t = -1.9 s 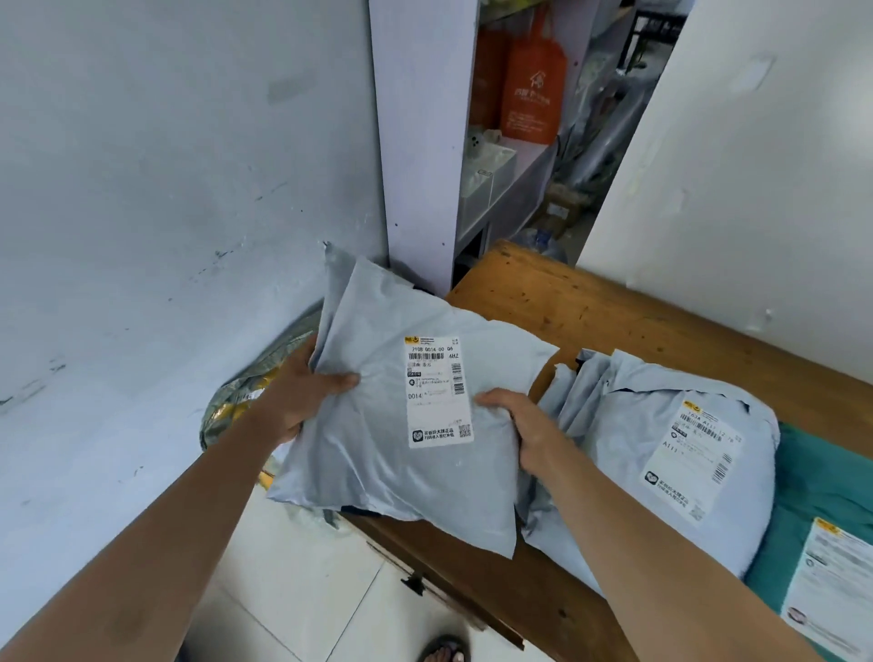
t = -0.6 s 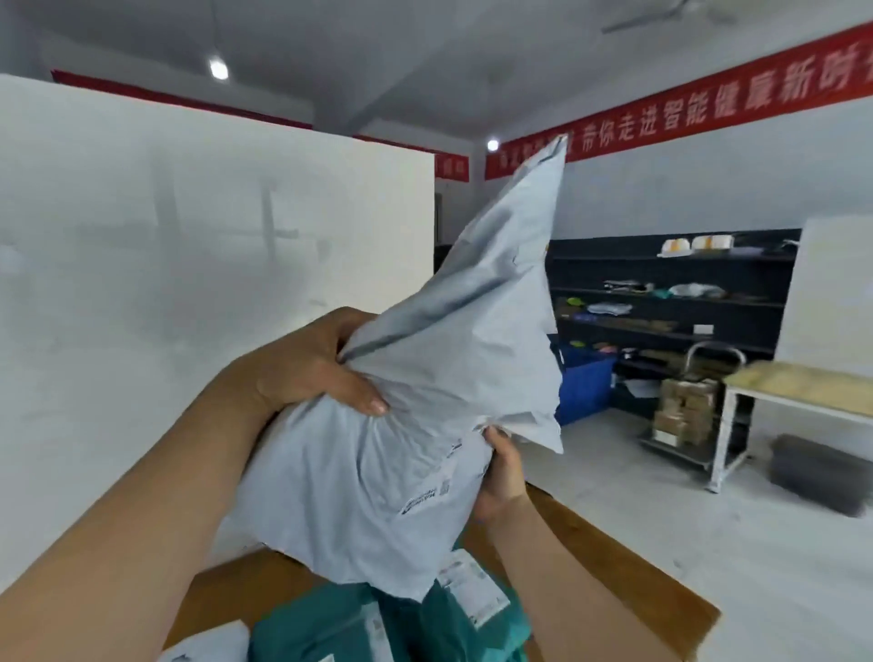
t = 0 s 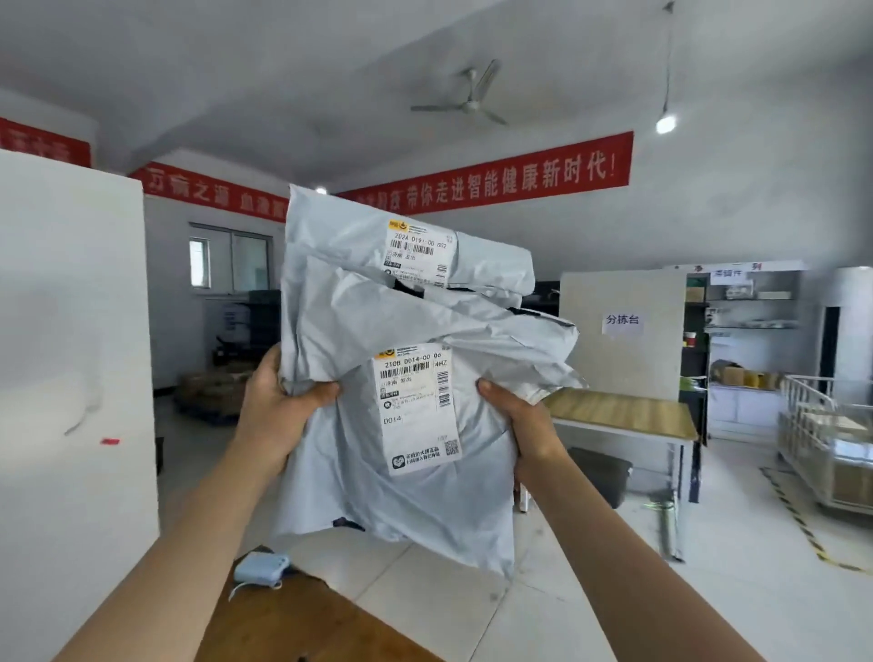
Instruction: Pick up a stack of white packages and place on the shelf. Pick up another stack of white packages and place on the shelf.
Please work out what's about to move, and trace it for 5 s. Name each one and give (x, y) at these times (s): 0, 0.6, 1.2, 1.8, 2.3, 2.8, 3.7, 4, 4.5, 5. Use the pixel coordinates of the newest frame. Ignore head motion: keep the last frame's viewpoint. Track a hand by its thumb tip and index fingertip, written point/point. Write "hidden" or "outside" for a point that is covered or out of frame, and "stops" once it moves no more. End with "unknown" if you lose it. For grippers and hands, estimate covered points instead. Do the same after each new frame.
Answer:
stack of white packages: (416, 389) (488, 381) (490, 386) (414, 369) (343, 370) (234, 381) (35, 423) (57, 418) (57, 418) hidden
left hand: (342, 391)/(320, 352) (431, 369)/(412, 349) (458, 377)/(444, 361) (404, 359)/(399, 332) (338, 360)/(330, 339) (239, 366)/(227, 347) (51, 410)/(20, 414) (149, 399)/(126, 400) (278, 401)/(267, 402) (461, 430)/(454, 432)
right hand: (469, 392)/(468, 387) (523, 360)/(531, 359) (527, 369)/(519, 366) (447, 349)/(447, 339) (369, 346)/(368, 332) (253, 356)/(244, 354) (19, 371)/outside (119, 373)/(112, 377) (230, 385)/(220, 390) (387, 439)/(379, 451)

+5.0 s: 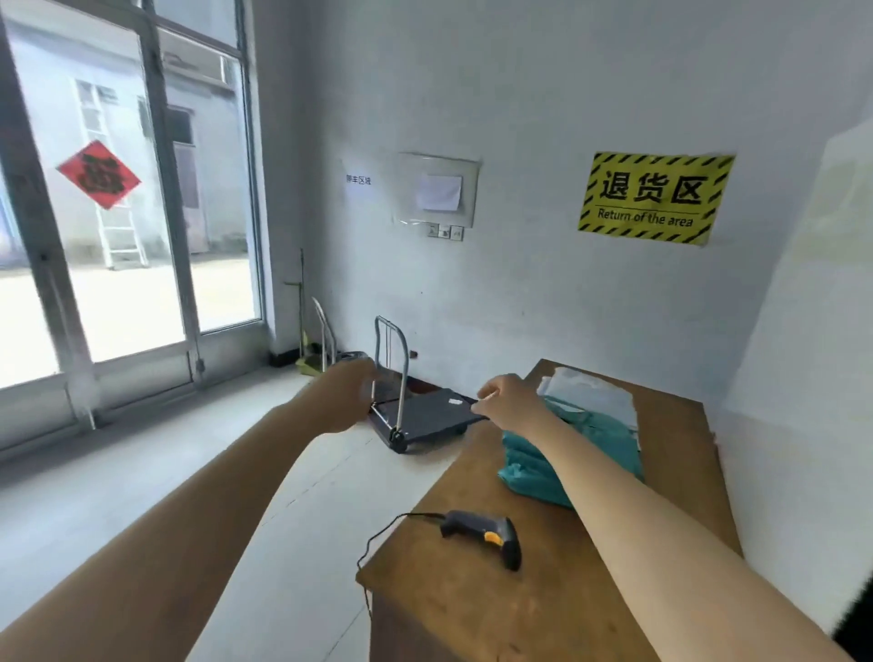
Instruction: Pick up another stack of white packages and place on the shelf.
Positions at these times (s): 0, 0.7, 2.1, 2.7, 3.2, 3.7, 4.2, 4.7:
stack of white packages: (593, 397) (593, 397) (593, 397) (593, 397) (574, 397) (573, 380) (573, 370) (596, 330)
left hand: (366, 391)/(381, 378) (237, 288)/(243, 283) (518, 321)/(527, 321) (574, 372)/(571, 371) unknown
right hand: (475, 407)/(480, 405) (310, 296)/(310, 295) (544, 347)/(542, 346) (587, 385)/(590, 396) (596, 388)/(600, 410) (595, 392)/(587, 421) (581, 371)/(587, 384) (588, 325)/(598, 334)

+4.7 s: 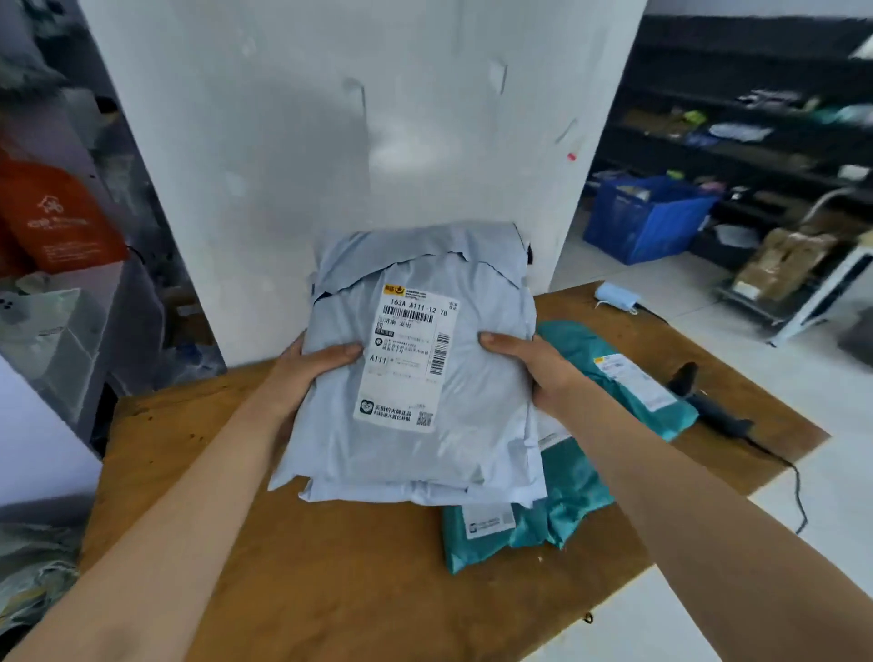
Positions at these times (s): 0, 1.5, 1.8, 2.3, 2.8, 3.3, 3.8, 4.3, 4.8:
stack of white packages: (416, 366) outside outside outside (793, 116) (679, 101) (564, 90) (493, 82) (497, 90)
left hand: (371, 353)/(368, 330) outside outside outside (848, 98)/(796, 89) (700, 86)/(667, 85) (557, 79)/(544, 83) (465, 71)/(457, 80) (475, 90)/(468, 88)
right hand: (477, 346)/(475, 331) outside outside outside (846, 95)/(820, 87) (681, 89)/(663, 84) (548, 72)/(533, 76) (453, 67)/(433, 78) (442, 83)/(437, 86)

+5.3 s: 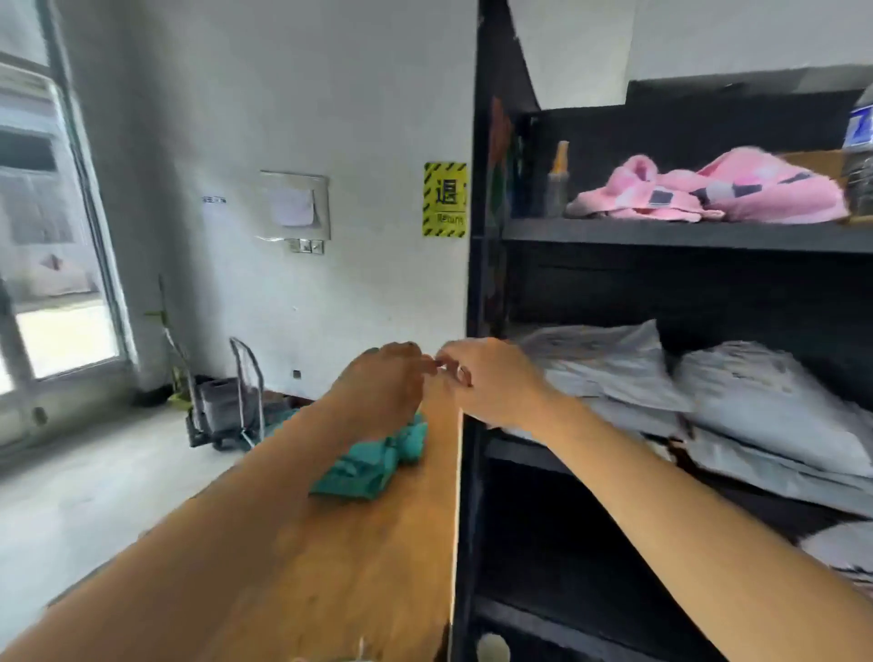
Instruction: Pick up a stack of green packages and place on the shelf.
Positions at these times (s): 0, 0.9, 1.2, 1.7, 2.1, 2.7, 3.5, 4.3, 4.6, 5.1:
stack of green packages: (402, 440) (402, 440) (402, 440) (402, 440) (402, 440) (402, 440) (372, 453) (381, 437) (384, 430) (342, 370)
left hand: (413, 376)/(434, 369) outside outside outside (153, 279)/(165, 273) (311, 294)/(321, 293) (370, 399)/(383, 404) (376, 389)/(392, 407) (379, 380)/(379, 387) (328, 310)/(327, 314)
right hand: (443, 365)/(437, 362) outside outside (50, 302)/(67, 297) (197, 303)/(214, 297) (304, 319)/(318, 322) (358, 405)/(352, 444) (378, 398)/(382, 407) (386, 390)/(391, 405) (312, 313)/(327, 345)

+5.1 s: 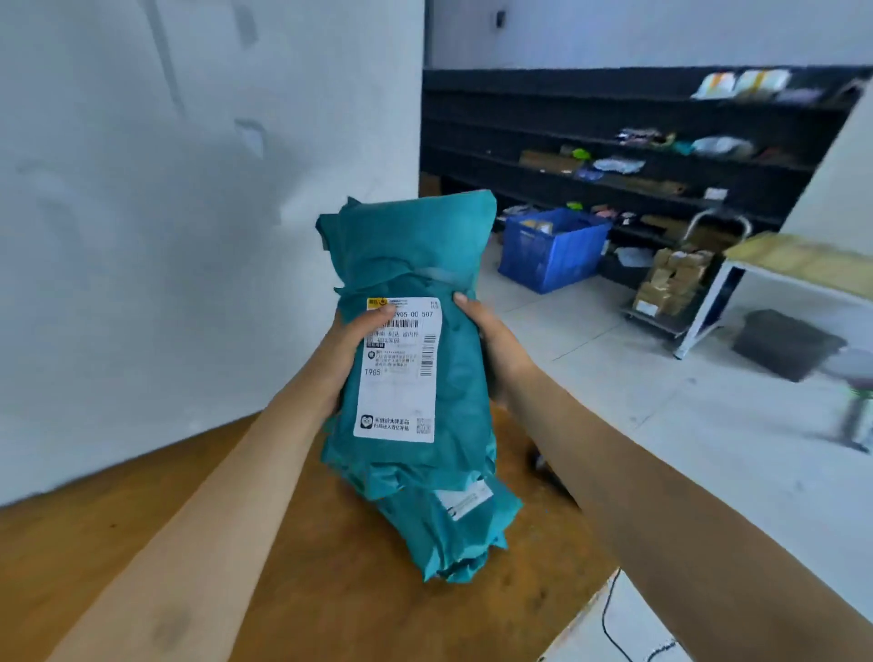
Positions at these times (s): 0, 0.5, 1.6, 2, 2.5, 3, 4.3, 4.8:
stack of green packages: (409, 348) outside (779, 182) (655, 173) (529, 149) (442, 150) (270, 159) (317, 138)
left hand: (396, 309)/(405, 309) outside (819, 150)/(787, 146) (671, 147)/(649, 142) (533, 127)/(515, 127) (437, 131)/(424, 135) (247, 141)/(239, 156) (323, 147)/(316, 147)
right hand: (445, 295)/(436, 306) outside (828, 150)/(795, 161) (679, 145)/(664, 152) (537, 126)/(524, 134) (432, 131)/(430, 139) (244, 143)/(256, 140) (308, 128)/(317, 130)

